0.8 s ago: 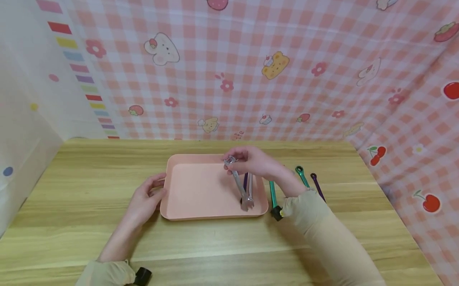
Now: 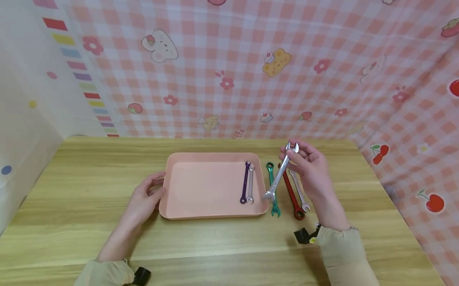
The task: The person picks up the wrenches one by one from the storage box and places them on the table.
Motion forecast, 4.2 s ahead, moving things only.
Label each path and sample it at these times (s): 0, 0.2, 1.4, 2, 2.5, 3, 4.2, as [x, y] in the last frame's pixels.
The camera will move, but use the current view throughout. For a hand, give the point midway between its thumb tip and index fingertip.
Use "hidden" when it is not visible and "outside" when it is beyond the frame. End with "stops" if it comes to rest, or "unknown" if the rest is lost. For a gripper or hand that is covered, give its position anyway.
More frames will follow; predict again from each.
large silver wrench: [281, 172] [294, 172] [344, 183] [343, 190] [340, 194] [334, 196] [333, 196]
right hand: [284, 147] [297, 147] [339, 157] [335, 164] [326, 169] [321, 173] [310, 161]

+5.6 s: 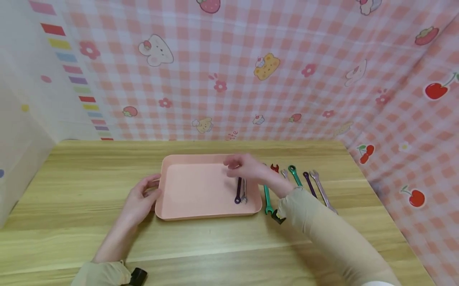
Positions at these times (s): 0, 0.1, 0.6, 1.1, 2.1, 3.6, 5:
purple wrench: [240, 184] [240, 184] [229, 187] [217, 184] [200, 173] [221, 174] [282, 175]
right hand: [224, 167] [224, 170] [210, 173] [204, 168] [197, 173] [208, 156] [283, 148]

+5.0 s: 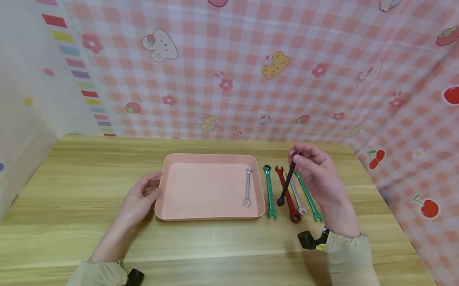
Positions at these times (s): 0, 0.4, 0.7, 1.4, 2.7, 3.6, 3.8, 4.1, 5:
purple wrench: [288, 179] [302, 170] [315, 170] [347, 176] [343, 194] [342, 199] stops
right hand: [290, 151] [306, 145] [321, 146] [347, 154] [328, 169] [322, 174] [322, 175] [322, 171] [265, 161]

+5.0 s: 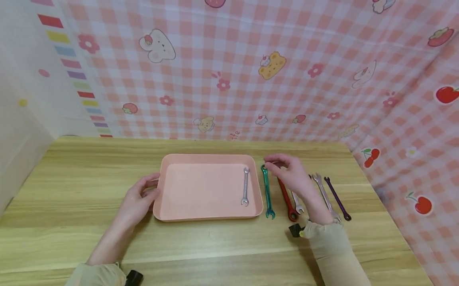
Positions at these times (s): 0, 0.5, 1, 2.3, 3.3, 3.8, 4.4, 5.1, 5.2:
small silver wrench: [245, 187] [245, 187] [245, 188] [224, 186] [225, 188] [225, 188] [226, 192] [223, 196] [222, 195]
right hand: [263, 161] [235, 163] [226, 171] [207, 167] [209, 172] [211, 172] [211, 173] [207, 179] [206, 178]

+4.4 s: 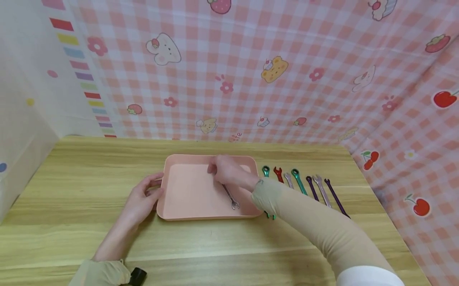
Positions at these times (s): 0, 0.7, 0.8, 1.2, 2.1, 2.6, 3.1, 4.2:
small silver wrench: [227, 192] [224, 196] [224, 195] [224, 193] [260, 173] [299, 179] [312, 180] [344, 189]
right hand: [213, 174] [209, 179] [209, 178] [210, 172] [264, 149] [304, 156] [317, 157] [338, 165]

